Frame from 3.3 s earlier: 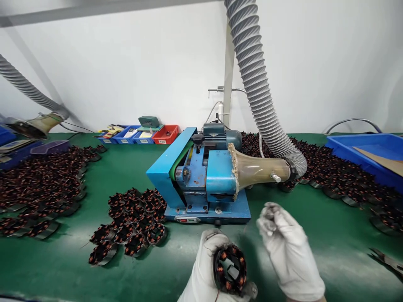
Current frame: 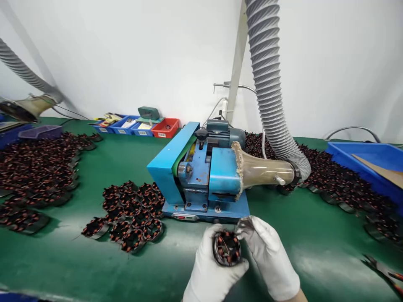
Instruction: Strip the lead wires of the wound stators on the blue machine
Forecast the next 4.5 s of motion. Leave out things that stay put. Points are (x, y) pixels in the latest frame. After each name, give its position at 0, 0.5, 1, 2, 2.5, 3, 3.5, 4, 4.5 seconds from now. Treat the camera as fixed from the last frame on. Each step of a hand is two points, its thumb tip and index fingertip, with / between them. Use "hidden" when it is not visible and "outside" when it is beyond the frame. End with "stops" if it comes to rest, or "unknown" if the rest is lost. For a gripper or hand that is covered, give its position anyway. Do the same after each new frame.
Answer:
black stator with copper windings: (227, 248) (222, 205) (227, 231) (222, 258) (236, 267) (227, 232) (225, 212) (218, 246) (214, 257)
left hand: (241, 261)/(224, 229) (226, 213)/(215, 200) (234, 232)/(221, 211) (214, 253)/(235, 246) (244, 294)/(234, 234) (232, 235)/(223, 215) (224, 211)/(225, 201) (233, 275)/(223, 226) (212, 263)/(222, 246)
right hand: (250, 217)/(239, 223) (215, 208)/(220, 200) (219, 234)/(224, 215) (231, 261)/(233, 249) (233, 235)/(235, 226) (212, 243)/(223, 214) (215, 210)/(220, 200) (246, 273)/(234, 225) (220, 265)/(215, 244)

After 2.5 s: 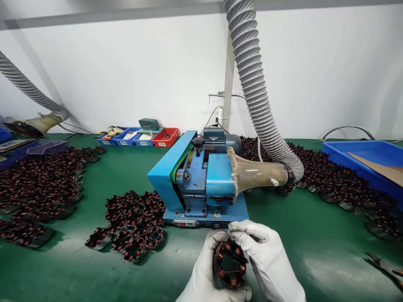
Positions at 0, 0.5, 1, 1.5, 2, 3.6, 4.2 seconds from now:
black stator with copper windings: (230, 264) (224, 235) (223, 217) (216, 250) (212, 258) (226, 280) (220, 231)
left hand: (242, 295)/(231, 236) (230, 239)/(221, 219) (222, 215)/(223, 205) (232, 277)/(221, 229) (209, 263)/(219, 247) (233, 292)/(229, 244) (221, 231)/(216, 213)
right hand: (228, 236)/(231, 227) (211, 247)/(221, 218) (213, 215)/(218, 205) (242, 272)/(231, 228) (218, 267)/(212, 247) (246, 229)/(241, 228) (217, 232)/(223, 212)

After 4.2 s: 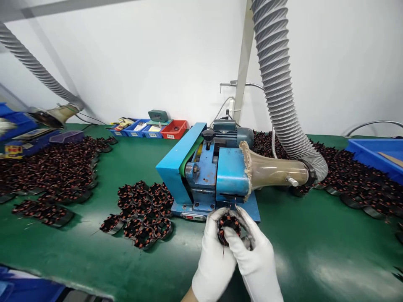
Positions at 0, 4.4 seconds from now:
black stator with copper windings: (111, 224) outside
left hand: (230, 229)/(226, 210) (122, 260)/(121, 258)
right hand: (226, 229)/(232, 209) outside/(187, 298)

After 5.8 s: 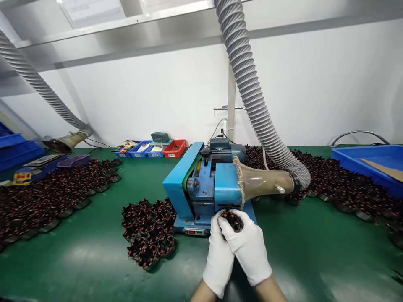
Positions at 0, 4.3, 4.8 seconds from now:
black stator with copper windings: (232, 222) (236, 280) (231, 245)
right hand: (222, 215)/(227, 212) (270, 257)/(263, 278) (272, 226)/(266, 219)

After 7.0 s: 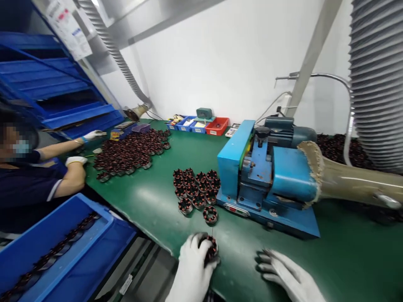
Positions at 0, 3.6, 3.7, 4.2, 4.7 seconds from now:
black stator with copper windings: (209, 247) hidden (308, 266) (297, 212) (301, 241)

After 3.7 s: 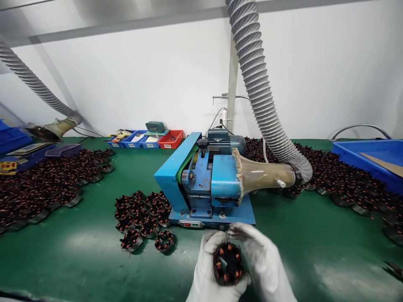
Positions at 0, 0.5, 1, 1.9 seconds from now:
black stator with copper windings: (228, 263) (227, 215) (229, 241) (228, 270)
left hand: (241, 271)/(226, 237) (228, 213)/(225, 205) (234, 243)/(224, 221) (221, 242)/(233, 246)
right hand: (237, 245)/(236, 224) (216, 216)/(219, 207) (220, 244)/(226, 223) (245, 282)/(240, 279)

